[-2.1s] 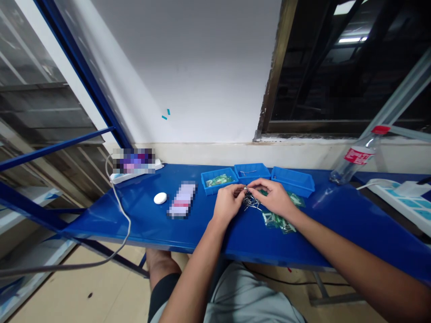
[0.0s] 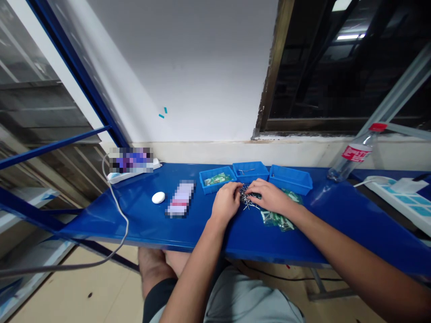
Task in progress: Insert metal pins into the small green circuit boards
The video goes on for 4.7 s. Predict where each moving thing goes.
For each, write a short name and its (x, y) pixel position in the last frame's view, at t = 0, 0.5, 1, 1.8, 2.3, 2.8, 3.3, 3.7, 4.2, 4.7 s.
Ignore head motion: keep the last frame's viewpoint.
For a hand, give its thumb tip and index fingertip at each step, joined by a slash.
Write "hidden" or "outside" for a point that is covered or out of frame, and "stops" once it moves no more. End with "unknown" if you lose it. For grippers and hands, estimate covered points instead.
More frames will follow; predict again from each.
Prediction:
left hand: (239, 190)/(245, 187) (240, 192)/(246, 188) (248, 189)/(250, 182) (245, 195)/(245, 172) (246, 186)/(239, 169) (249, 188)/(243, 169) (234, 180)/(231, 171) (234, 180)/(232, 172) (241, 187)/(244, 179) (246, 187)/(242, 172)
right hand: (249, 197)/(245, 197) (252, 195)/(247, 196) (250, 189)/(248, 189) (247, 190)/(250, 193) (246, 190)/(245, 197) (250, 183)/(246, 185) (252, 178)/(253, 184) (249, 190)/(240, 187) (250, 184)/(247, 183) (249, 188)/(242, 179)

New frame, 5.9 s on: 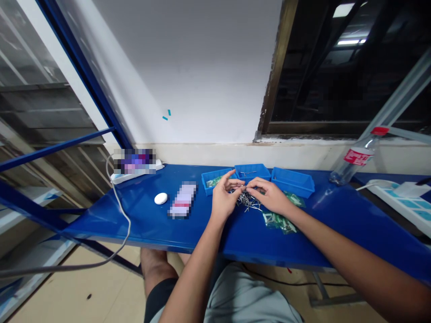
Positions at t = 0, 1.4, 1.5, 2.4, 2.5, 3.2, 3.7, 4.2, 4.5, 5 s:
left hand: (246, 187)/(236, 170) (238, 184)/(232, 172) (238, 184)/(232, 173) (243, 188)/(242, 178) stops
right hand: (248, 189)/(246, 192) (262, 191)/(262, 190) (263, 191)/(263, 190) (263, 191)/(264, 189) (264, 191)/(264, 190) (263, 191)/(263, 190) (264, 191)/(262, 191) (260, 195)/(258, 193) stops

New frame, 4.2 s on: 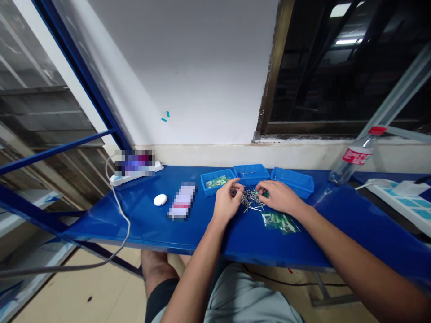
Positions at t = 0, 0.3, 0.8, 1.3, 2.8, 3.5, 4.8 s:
small green plastic packet: (265, 194) (264, 195) (262, 195) (257, 186) (243, 187) (223, 180) (219, 181)
left hand: (243, 189)/(243, 179) (243, 189)/(243, 179) (244, 189)/(243, 180) (246, 190)/(245, 179) (244, 187)/(244, 182) (226, 184)/(226, 183) (240, 187)/(243, 187)
right hand: (259, 195)/(257, 193) (259, 197)/(257, 193) (259, 198)/(256, 194) (263, 184)/(260, 182) (252, 186)/(249, 185) (246, 203)/(242, 201) (243, 204)/(240, 208)

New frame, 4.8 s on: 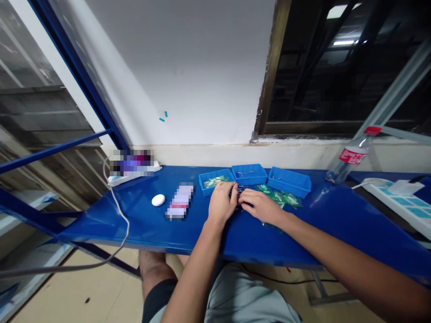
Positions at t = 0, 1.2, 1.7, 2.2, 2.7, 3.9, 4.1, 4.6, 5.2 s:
small metal pin: hidden hidden (245, 191) (242, 188) (244, 189) (241, 188) (242, 189) (245, 187) (270, 178)
left hand: (237, 187)/(240, 188) (238, 188)/(241, 189) (245, 197)/(249, 189) (241, 193)/(247, 188) (245, 192)/(247, 191) (241, 192)/(244, 189) (240, 193)/(244, 189) (241, 191)/(241, 183) (248, 203)/(248, 197)
right hand: (241, 204)/(238, 208) (239, 206)/(236, 208) (245, 191)/(247, 188) (246, 194)/(243, 186) (246, 193)/(243, 190) (245, 192)/(243, 190) (244, 192)/(244, 189) (247, 192)/(246, 186) (272, 180)/(269, 178)

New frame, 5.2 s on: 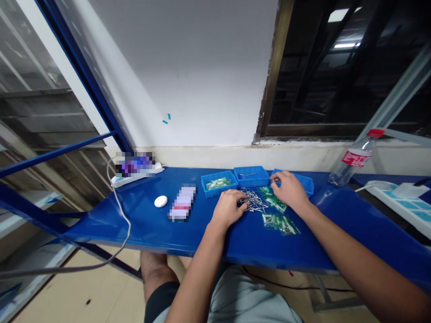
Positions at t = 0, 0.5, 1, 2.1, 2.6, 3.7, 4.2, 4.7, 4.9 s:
small green plastic packet: (269, 195) (269, 195) (269, 195) (265, 194) (253, 189) (244, 187) (243, 184) (246, 187) (247, 187)
left hand: (251, 204)/(250, 199) (246, 202)/(248, 197) (242, 200)/(247, 194) (242, 198)/(247, 194) (250, 195)/(246, 181) (245, 190)/(243, 183) (249, 191)/(247, 186) (246, 189)/(246, 190) (245, 188)/(245, 190)
right hand: (274, 182)/(271, 180) (278, 179)/(276, 179) (266, 185)/(263, 185) (265, 193)/(261, 191) (260, 182)/(258, 181) (251, 186)/(248, 186) (248, 194)/(246, 187) (251, 190)/(249, 184) (252, 186)/(252, 177)

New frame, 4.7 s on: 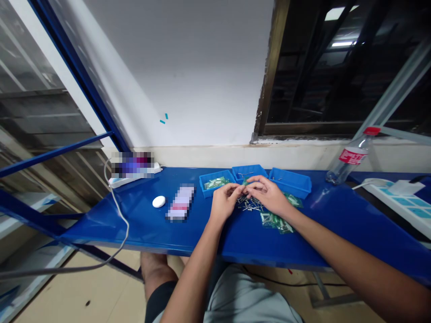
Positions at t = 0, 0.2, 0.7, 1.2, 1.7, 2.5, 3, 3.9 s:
small green plastic packet: (244, 187) (245, 186) (243, 186) (219, 182) stops
left hand: (244, 188)/(245, 190) (243, 187)/(244, 189) (243, 188)/(242, 183) (222, 183)/(221, 184) (231, 186)/(233, 183) (245, 193)/(247, 188) (245, 197)/(249, 190) (241, 191)/(241, 181)
right hand: (249, 190)/(247, 183) (250, 185)/(251, 176) (248, 190)/(248, 183) (243, 203)/(238, 197) (244, 201)/(240, 200) (248, 191)/(247, 183) (247, 193)/(250, 190) (247, 193)/(242, 185)

